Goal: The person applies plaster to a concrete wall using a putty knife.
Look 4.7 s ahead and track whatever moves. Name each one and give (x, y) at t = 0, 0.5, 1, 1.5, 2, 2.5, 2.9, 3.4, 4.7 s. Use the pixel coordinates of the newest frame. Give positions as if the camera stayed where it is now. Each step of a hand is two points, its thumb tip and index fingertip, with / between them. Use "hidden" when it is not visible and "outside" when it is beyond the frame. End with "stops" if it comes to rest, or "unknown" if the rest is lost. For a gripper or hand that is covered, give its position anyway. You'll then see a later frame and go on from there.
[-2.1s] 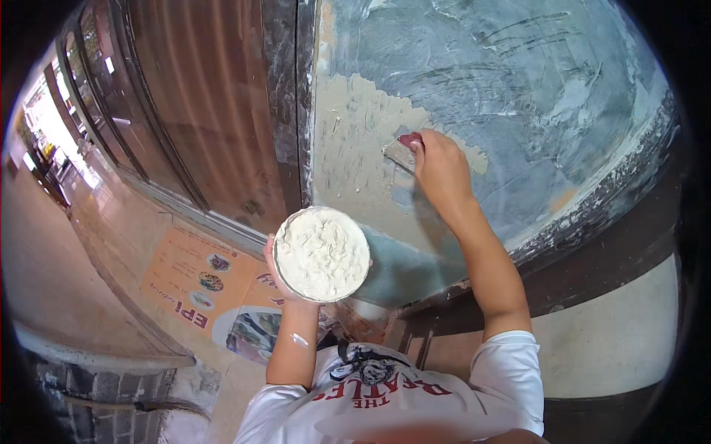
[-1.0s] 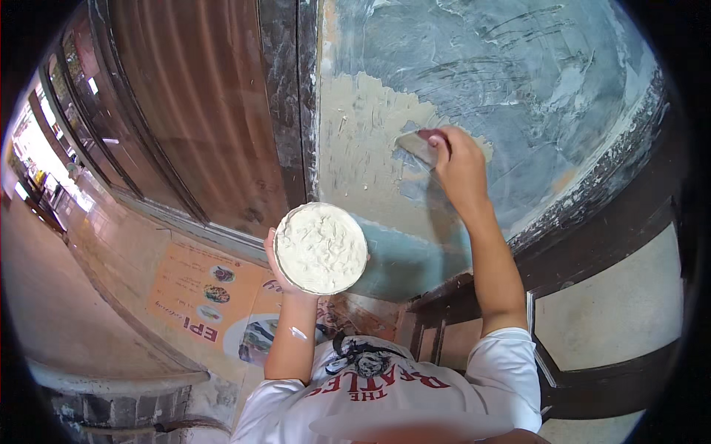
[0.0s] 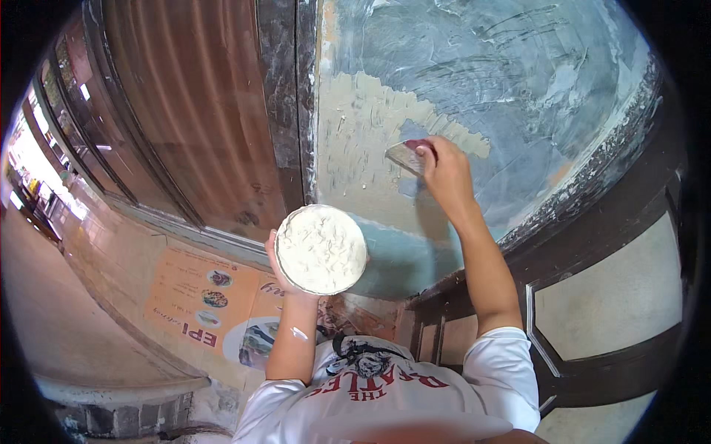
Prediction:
round tub of white plaster: (321, 250) (321, 250) (321, 251) (322, 251) (321, 251) (328, 247) (345, 249) (335, 240) (330, 231)
red-handled putty knife: (410, 155) (408, 157) (414, 149) (414, 139) (418, 131) (406, 204) (413, 210) (410, 206) (396, 219)
right hand: (424, 145)/(427, 140) (424, 146)/(427, 142) (429, 141)/(432, 136) (431, 133)/(434, 129) (435, 127)/(438, 124) (416, 175)/(415, 170) (411, 189)/(410, 187) (434, 217)/(433, 214) (407, 246)/(399, 239)

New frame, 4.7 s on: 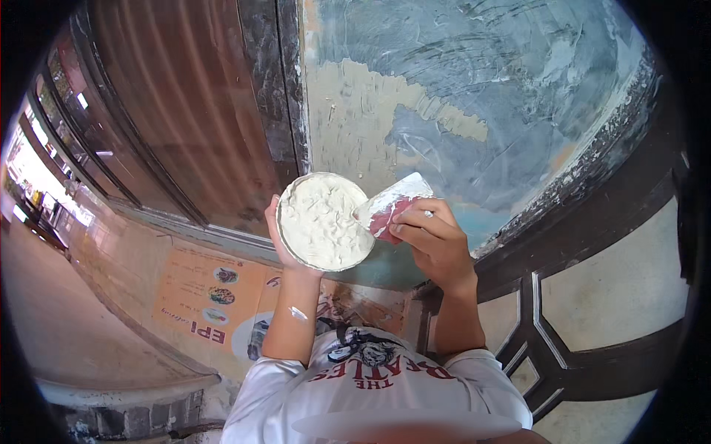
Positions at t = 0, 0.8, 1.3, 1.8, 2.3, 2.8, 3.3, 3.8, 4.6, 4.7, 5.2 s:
round tub of white plaster: (325, 222) (345, 225) (341, 228) (340, 234) (341, 235) (335, 239) (336, 239) (333, 241) (335, 241) (336, 241) (347, 238)
red-handled putty knife: (392, 208) (411, 208) (424, 149) (410, 145) (411, 133) (408, 134) (406, 136) (410, 127) (411, 130) (410, 137) (397, 180)
left hand: (270, 199)/(312, 177) (286, 202)/(331, 181) (290, 211)/(333, 189) (287, 221)/(326, 195) (288, 226)/(325, 198) (286, 231)/(318, 204) (284, 232)/(319, 203) (283, 233)/(316, 205) (285, 234)/(317, 205) (286, 233)/(319, 206) (291, 227)/(328, 200)
right hand: (404, 235)/(395, 227) (432, 217)/(432, 213) (442, 145)/(442, 137) (425, 136)/(424, 132) (427, 128)/(425, 119) (423, 124)/(420, 116) (420, 127)/(419, 120) (426, 120)/(424, 112) (427, 122)/(425, 115) (425, 128)/(424, 120) (404, 158)/(401, 152)

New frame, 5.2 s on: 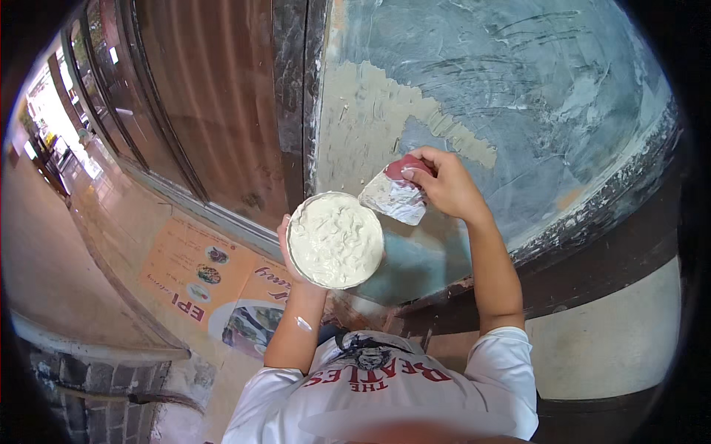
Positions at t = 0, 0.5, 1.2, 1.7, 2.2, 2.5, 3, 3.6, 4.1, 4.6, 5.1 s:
round tub of white plaster: (336, 240) (344, 248) (346, 248) (339, 232) (334, 223) (337, 221) (336, 223) (337, 226) (337, 226) (338, 223) (328, 227)
red-handled putty knife: (397, 191) (407, 189) (414, 186) (407, 208) (418, 212) (415, 214) (418, 211) (415, 214) (415, 219) (406, 217) (426, 178)
left hand: (283, 218)/(324, 198) (290, 221)/(337, 202) (292, 220)/(340, 201) (282, 205)/(332, 184) (278, 196)/(325, 174) (281, 193)/(327, 175) (280, 195)/(327, 176) (280, 198)/(330, 178) (280, 198)/(329, 179) (285, 196)/(332, 178) (281, 205)/(322, 188)
right hand: (407, 171)/(405, 164) (412, 169)/(408, 166) (425, 169)/(423, 164) (431, 227)/(416, 219) (424, 250)/(421, 241) (419, 254)/(417, 246) (428, 244)/(424, 233) (429, 241)/(421, 234) (430, 248)/(423, 241) (426, 246)/(415, 239) (445, 182)/(447, 173)

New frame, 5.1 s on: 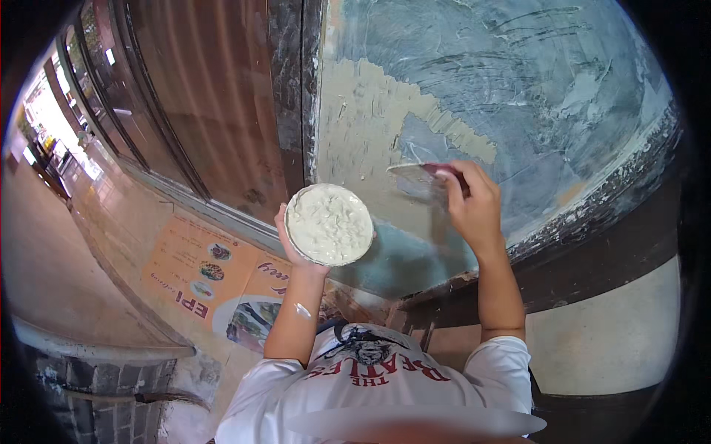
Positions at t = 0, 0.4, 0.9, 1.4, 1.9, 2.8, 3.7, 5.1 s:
round tub of white plaster: (329, 224) (311, 222) (303, 222) stops
red-handled putty knife: (425, 174) (421, 160) (417, 153) (422, 139) (421, 147) (416, 157) (425, 156) (424, 145)
left hand: (282, 204)/(322, 186) (264, 204)/(302, 184) (253, 202)/(292, 180) unknown
right hand: (444, 179)/(445, 169) (437, 155)/(442, 148) (435, 147)/(438, 141) (437, 136)/(441, 133) (436, 140)/(440, 136) (432, 145)/(436, 143) (441, 146)/(445, 143) (442, 141)/(443, 136)

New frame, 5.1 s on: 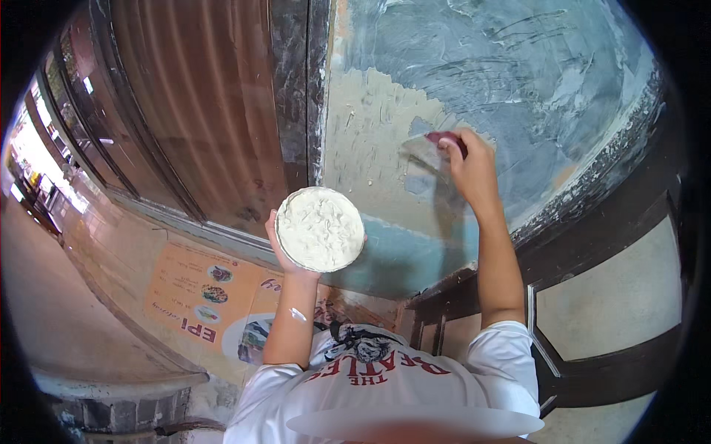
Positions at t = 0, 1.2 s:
red-handled putty knife: (431, 147) (401, 200)
left hand: (272, 212)/(309, 192) (270, 202)/(314, 177)
right hand: (448, 141)/(448, 136) (417, 229)/(409, 218)

